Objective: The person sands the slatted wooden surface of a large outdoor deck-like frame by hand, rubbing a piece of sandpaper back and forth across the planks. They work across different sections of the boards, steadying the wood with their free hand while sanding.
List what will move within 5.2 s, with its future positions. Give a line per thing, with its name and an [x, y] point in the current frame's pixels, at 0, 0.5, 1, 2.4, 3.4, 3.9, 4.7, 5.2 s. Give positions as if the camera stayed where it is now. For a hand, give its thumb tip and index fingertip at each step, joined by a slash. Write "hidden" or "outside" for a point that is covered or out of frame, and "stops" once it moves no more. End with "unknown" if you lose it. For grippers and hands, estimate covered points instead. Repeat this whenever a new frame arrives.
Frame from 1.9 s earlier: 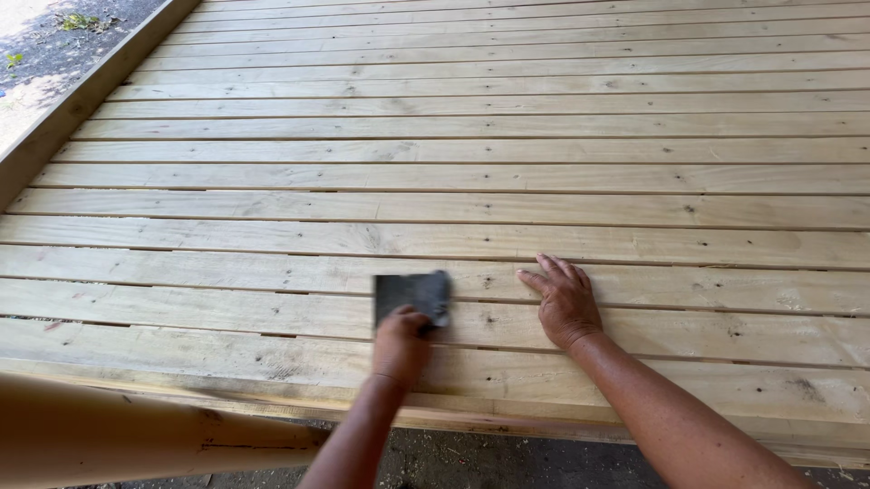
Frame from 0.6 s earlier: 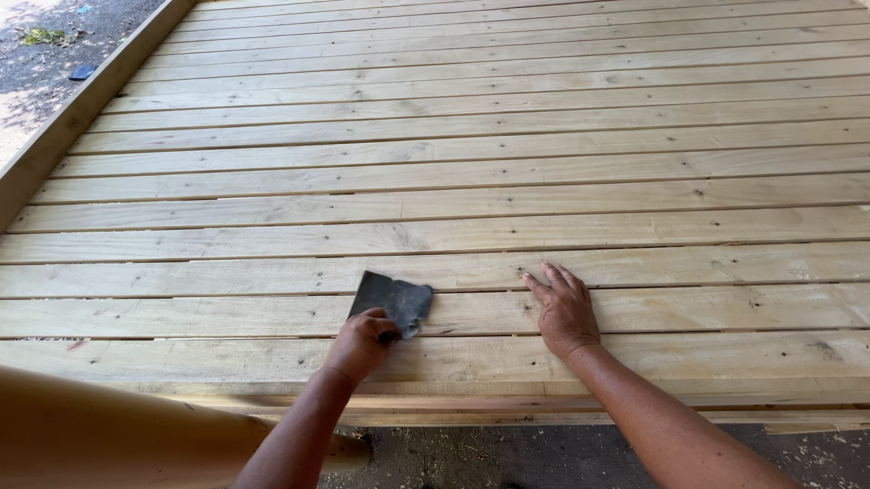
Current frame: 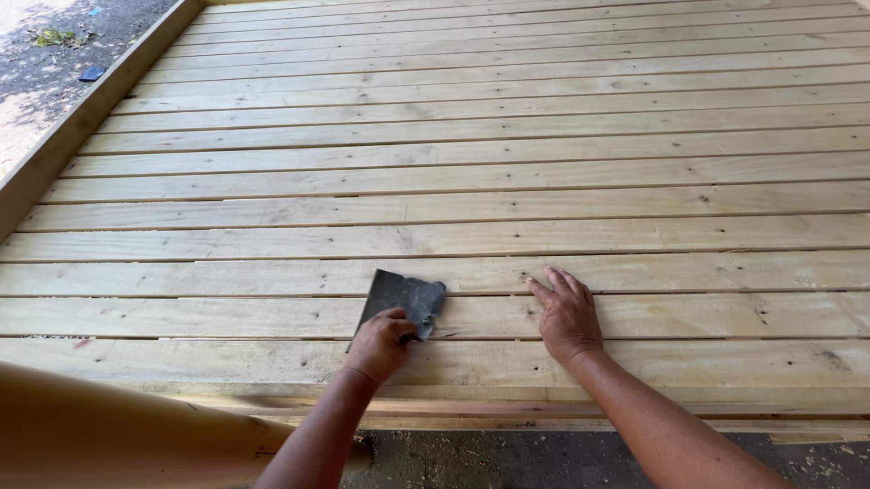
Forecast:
dark gray sandpaper sheet: [401, 307] [388, 304] [421, 304] [398, 302] [358, 299] [348, 299] [357, 308] [382, 309]
left hand: [410, 333]/[417, 337] [385, 339]/[401, 340] [429, 337]/[438, 340] [398, 336]/[404, 334] [364, 327]/[370, 324] [354, 330]/[359, 323] [363, 340]/[372, 334] [393, 339]/[400, 336]

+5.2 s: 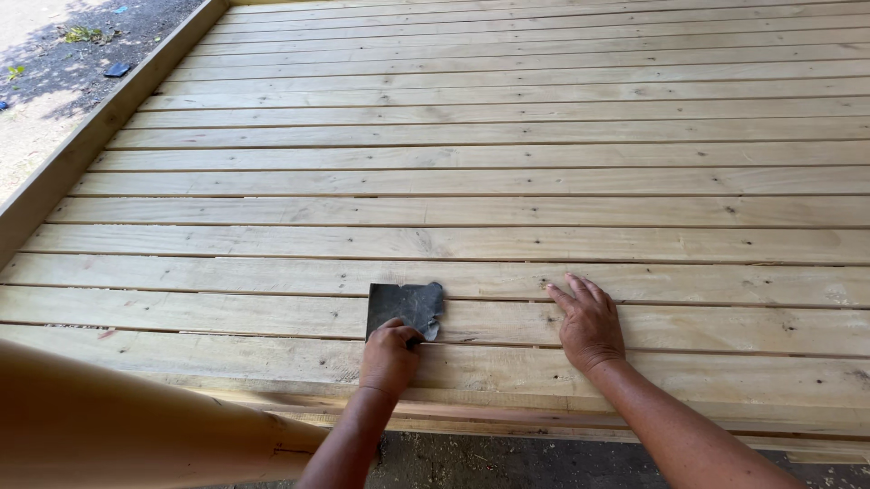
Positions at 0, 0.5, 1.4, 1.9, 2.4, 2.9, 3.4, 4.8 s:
dark gray sandpaper sheet: [404, 311] [472, 291] [333, 276] [370, 293] [410, 292] [339, 291] [290, 294] [257, 255]
left hand: [415, 342]/[422, 339] [484, 318]/[492, 321] [357, 297]/[364, 291] [385, 318]/[391, 319] [420, 323]/[427, 321] [357, 312]/[360, 296] [312, 312]/[316, 302] [280, 264]/[285, 256]
right hand: [570, 309]/[550, 285] [570, 309]/[549, 284] [561, 307]/[537, 281] [559, 308]/[534, 284] [566, 304]/[544, 281] [514, 284]/[511, 250] [459, 275]/[450, 244] [378, 236]/[371, 205]

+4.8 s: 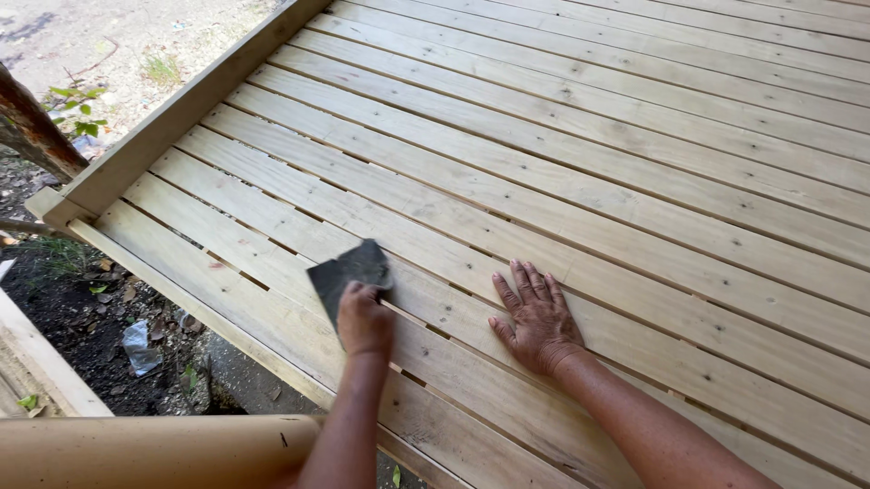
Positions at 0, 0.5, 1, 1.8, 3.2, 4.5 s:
dark gray sandpaper sheet: [349, 277] [364, 280] [362, 278] [367, 280] [422, 370] [484, 451]
left hand: [370, 298]/[378, 288] [384, 303]/[393, 297] [380, 307]/[390, 295] [386, 305]/[395, 296] [428, 412]/[439, 397] [403, 419]/[387, 394]
right hand: [491, 316]/[497, 270] [491, 313]/[497, 268] [492, 314]/[497, 270] [491, 315]/[496, 272] [532, 373]/[533, 334] outside/[431, 459]

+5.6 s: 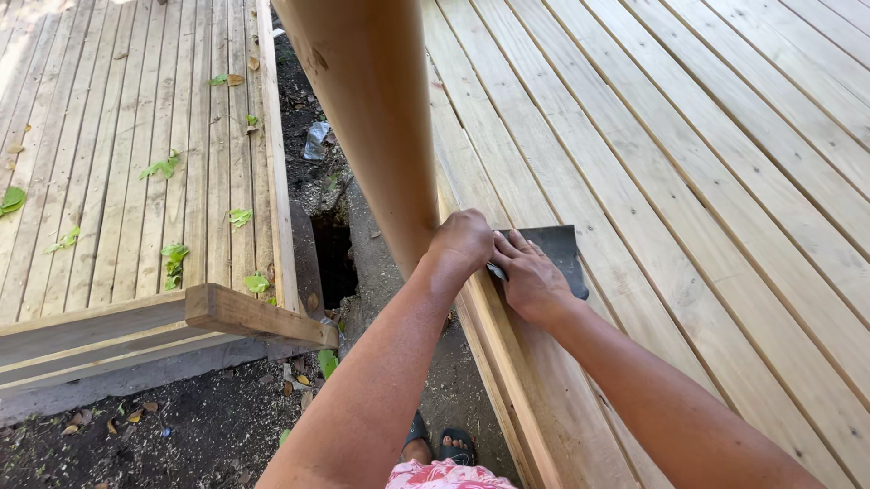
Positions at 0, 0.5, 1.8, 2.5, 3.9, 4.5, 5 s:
dark gray sandpaper sheet: [542, 264] [547, 285] [566, 314] [553, 277] [555, 281] [561, 288] [565, 302]
right hand: [506, 275]/[486, 245] [520, 303]/[492, 266] [549, 331]/[509, 295] [532, 306]/[497, 270] [534, 311]/[498, 277] [543, 324]/[505, 286] [546, 329]/[507, 291]

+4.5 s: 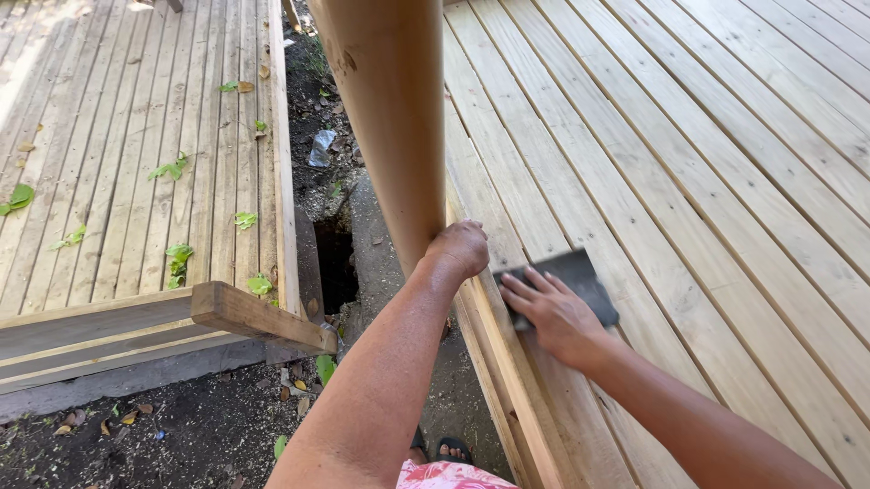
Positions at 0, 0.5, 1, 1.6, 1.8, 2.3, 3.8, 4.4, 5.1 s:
dark gray sandpaper sheet: [559, 291] [562, 304] [560, 307] [548, 282] [526, 231] [525, 225] [543, 311] [525, 312] [518, 288]
left hand: [473, 245]/[482, 237] [472, 246]/[477, 232] [465, 245]/[481, 217] [470, 241]/[468, 201] [473, 233]/[469, 202] [468, 234]/[471, 203] [486, 207]/[472, 205] [480, 233]/[477, 213] [483, 230]/[478, 209]
right hand: [541, 324]/[505, 287] [543, 329]/[507, 292] [542, 326]/[505, 291] [528, 302]/[495, 267] [500, 247]/[476, 217] [494, 234]/[480, 206] [499, 311]/[497, 278] [479, 317]/[472, 286] [480, 287]/[474, 261]

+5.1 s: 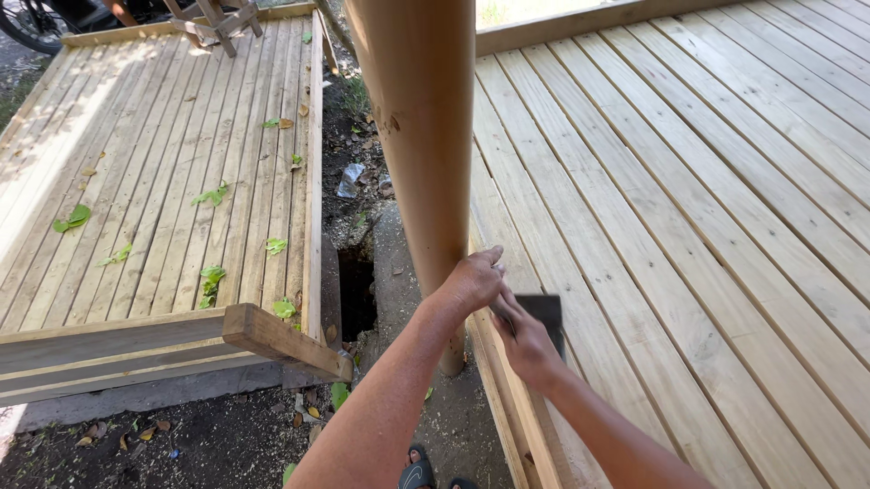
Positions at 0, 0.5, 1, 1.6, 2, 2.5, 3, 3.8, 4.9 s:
dark gray sandpaper sheet: [533, 321] [536, 325] [532, 296] [538, 306] [519, 266] [508, 250] [521, 278] [538, 337] [510, 258]
left hand: [501, 264]/[497, 244] [505, 255]/[502, 235] [507, 262]/[504, 240] [533, 268]/[523, 228] [499, 269]/[492, 237] [505, 265]/[506, 242] [529, 283]/[514, 255] [517, 279]/[501, 256] [515, 259]/[510, 245]
right hand: [496, 317]/[492, 292] [511, 321]/[502, 310] [516, 296]/[507, 287] [493, 305]/[490, 287] [473, 266]/[471, 243] [474, 252]/[472, 225] [477, 303]/[479, 277] [503, 342]/[499, 323] [473, 282]/[478, 238]

